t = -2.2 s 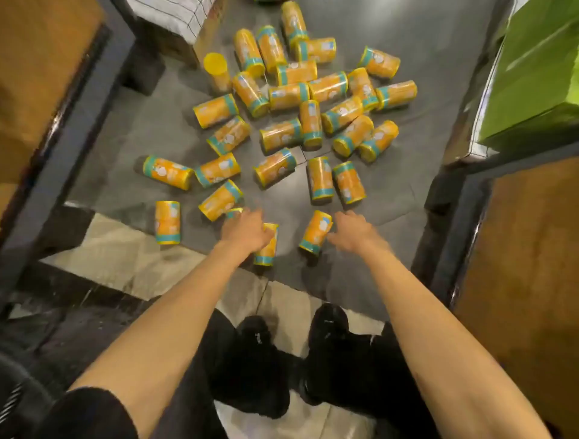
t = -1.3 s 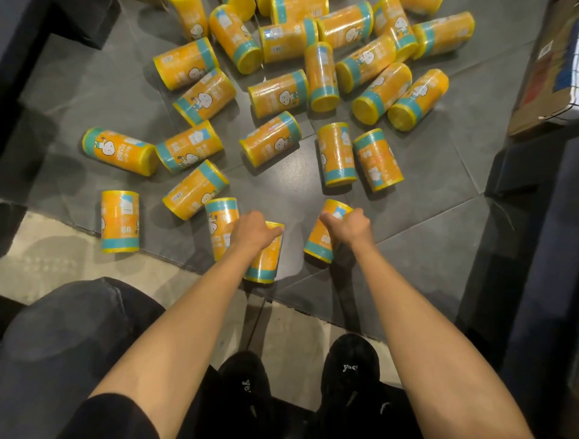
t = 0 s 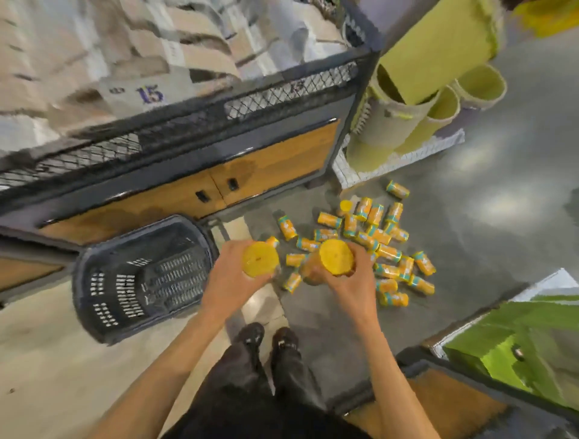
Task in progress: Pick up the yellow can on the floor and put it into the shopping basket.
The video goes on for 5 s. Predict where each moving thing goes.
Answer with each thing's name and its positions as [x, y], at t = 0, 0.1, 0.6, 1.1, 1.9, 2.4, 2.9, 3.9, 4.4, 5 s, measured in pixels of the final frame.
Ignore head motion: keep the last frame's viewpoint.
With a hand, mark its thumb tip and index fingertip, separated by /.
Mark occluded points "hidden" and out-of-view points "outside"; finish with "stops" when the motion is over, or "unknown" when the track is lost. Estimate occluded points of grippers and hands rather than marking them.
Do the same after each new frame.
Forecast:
yellow can with teal band: [260, 260] [240, 261] [111, 310] [47, 310] [128, 275] [137, 269] [134, 269] [131, 271] stops
yellow can with teal band: [331, 260] [313, 252] [188, 261] [95, 273] [152, 264] [154, 262] [150, 263] hidden hidden hidden
left hand: [275, 274]/[256, 245] [258, 274]/[232, 245] [131, 312]/[89, 297] [58, 312]/[32, 302] [134, 278]/[119, 272] [139, 273]/[128, 268] [138, 275]/[124, 269] [63, 259]/[56, 247] [132, 228]/[131, 211] [252, 248]/[256, 229]
right hand: [310, 268]/[339, 245] [295, 268]/[320, 238] [172, 285]/[181, 239] [75, 286]/[90, 254] [147, 274]/[150, 258] [150, 274]/[155, 258] [145, 274]/[151, 258] [114, 247]/[127, 230] [192, 232]/[209, 219] [308, 290]/[328, 281]

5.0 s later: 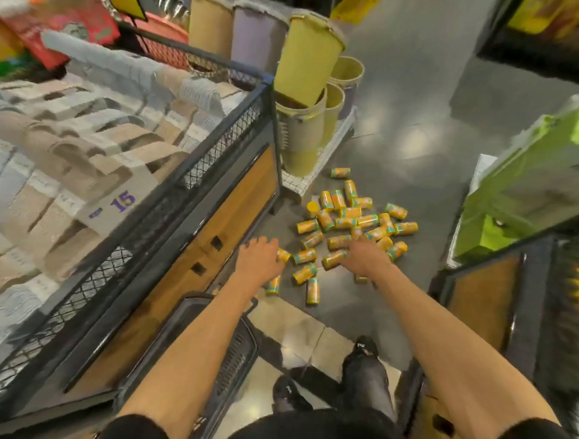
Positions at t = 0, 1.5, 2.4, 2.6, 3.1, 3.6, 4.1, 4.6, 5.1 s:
yellow can with teal band: [361, 267] [361, 267] [364, 268] [364, 269] [367, 255] [377, 214] [372, 164] [328, 221] [209, 359]
yellow can with teal band: [376, 270] [376, 270] [377, 274] [376, 274] [389, 266] [414, 230] [413, 168] [360, 188] [256, 292]
left hand: [281, 258]/[273, 245] [366, 256]/[361, 255] [365, 258]/[359, 262] [365, 260]/[360, 261] [373, 256]/[364, 252] [385, 220]/[370, 209] [385, 166]/[355, 162] [340, 217]/[302, 216] [223, 355]/[184, 355]
right hand: [340, 262]/[347, 248] [390, 267]/[394, 264] [371, 265]/[378, 265] [371, 266]/[378, 267] [382, 257]/[390, 257] [413, 224]/[419, 217] [406, 167]/[409, 151] [356, 193]/[344, 168] [254, 301]/[239, 267]

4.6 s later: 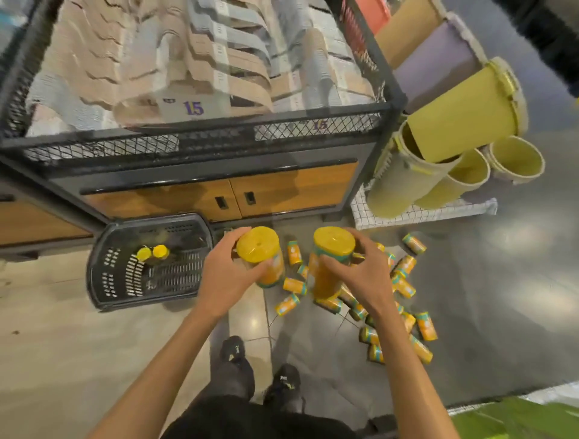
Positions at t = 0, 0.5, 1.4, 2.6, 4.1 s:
yellow can with teal band: [262, 253] [89, 251] [111, 246] [175, 251] [167, 249]
yellow can with teal band: [329, 260] [167, 246] [138, 235] [185, 248] [180, 246]
left hand: [272, 261]/[255, 230] [94, 258]/[83, 232] [116, 251]/[104, 235] [176, 254]/[171, 245] [112, 232]/[108, 223]
right hand: [321, 259]/[339, 230] [159, 250]/[180, 217] [133, 243]/[147, 224] [184, 254]/[191, 241] [151, 224]/[162, 212]

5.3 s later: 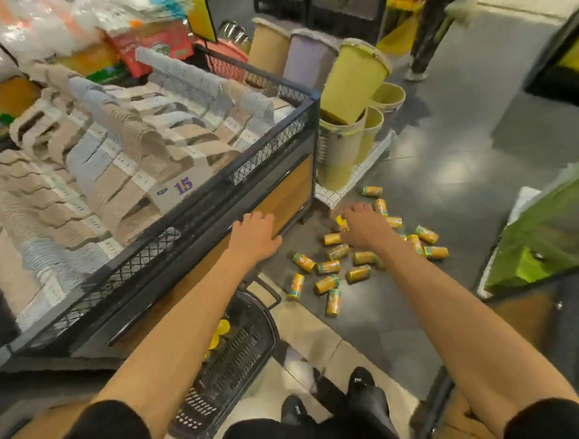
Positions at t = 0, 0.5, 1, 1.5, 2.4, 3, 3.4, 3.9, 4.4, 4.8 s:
yellow can with teal band: [358, 273] [358, 273] [358, 273] [358, 273] [358, 273] [355, 274] [358, 273] [372, 274] [392, 242] [422, 194]
yellow can with teal band: hidden [424, 273] [424, 273] [424, 273] [424, 273] [421, 276] [421, 276] [428, 272] [438, 247] [470, 196]
left hand: [280, 235]/[270, 222] [409, 209]/[395, 198] [441, 212]/[429, 201] [426, 218]/[417, 214] [376, 263]/[372, 257] [373, 275]/[368, 264] [373, 276]/[365, 266] [383, 272]/[374, 263] [403, 239]/[393, 228] [440, 187]/[422, 177]
right hand: [342, 233]/[346, 218] [469, 219]/[472, 205] [506, 230]/[508, 221] [482, 236]/[487, 234] [429, 269]/[434, 271] [427, 265]/[434, 274] [423, 264]/[433, 275] [427, 261]/[437, 270] [433, 236]/[445, 239] [465, 186]/[471, 181]

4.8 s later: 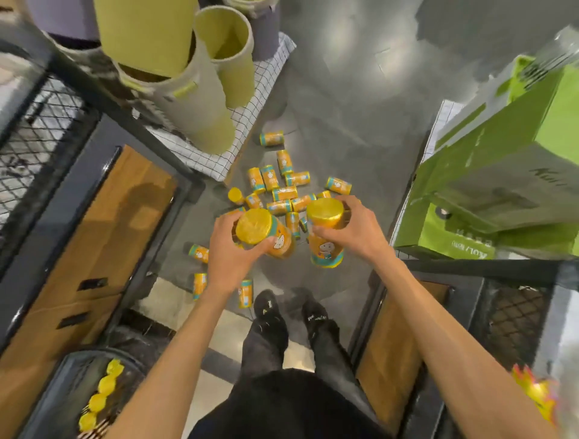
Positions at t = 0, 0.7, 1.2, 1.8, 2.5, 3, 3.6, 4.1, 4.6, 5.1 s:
yellow can with teal band: [264, 232] [127, 372] outside outside outside outside [107, 431] [110, 427] [107, 429] hidden
yellow can with teal band: [327, 232] [206, 317] outside outside outside [103, 383] [125, 358] [128, 357] [126, 360] [131, 355]
left hand: [274, 239]/[250, 216] [129, 401]/[63, 393] outside outside outside outside [108, 434]/outside [113, 430]/outside [109, 432]/outside outside
right hand: [312, 229]/[331, 200] [188, 352]/[178, 284] outside outside outside/[12, 438] [104, 397]/[94, 377] [127, 367]/[118, 352] [129, 365]/[119, 351] [125, 366]/[112, 353] [79, 411]/[76, 393]

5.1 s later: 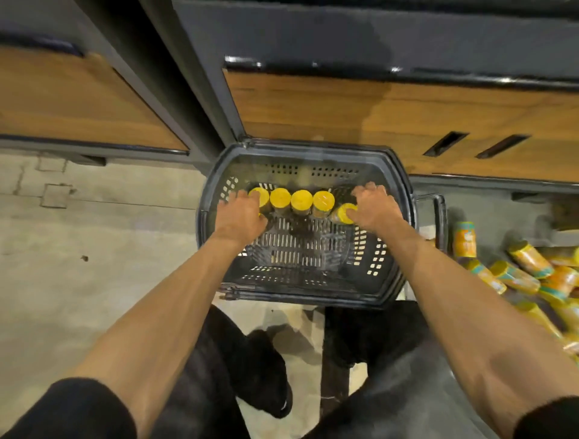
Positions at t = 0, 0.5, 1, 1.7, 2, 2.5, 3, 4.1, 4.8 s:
yellow can with teal band: [440, 312] [440, 312] [440, 312] [440, 312] [440, 312] [440, 312] [440, 312] [441, 315] [481, 309]
yellow can with teal band: [553, 328] [553, 328] [553, 328] [553, 328] [553, 328] [553, 328] [553, 328] [539, 322] [567, 304]
left hand: [262, 215]/[252, 200] [363, 104]/[333, 68] outside outside outside outside outside [462, 316]/[446, 304] [504, 313]/[492, 292]
right hand: [348, 210]/[358, 192] [518, 103]/[525, 81] outside outside outside outside outside [520, 316]/[539, 308] [556, 297]/outside

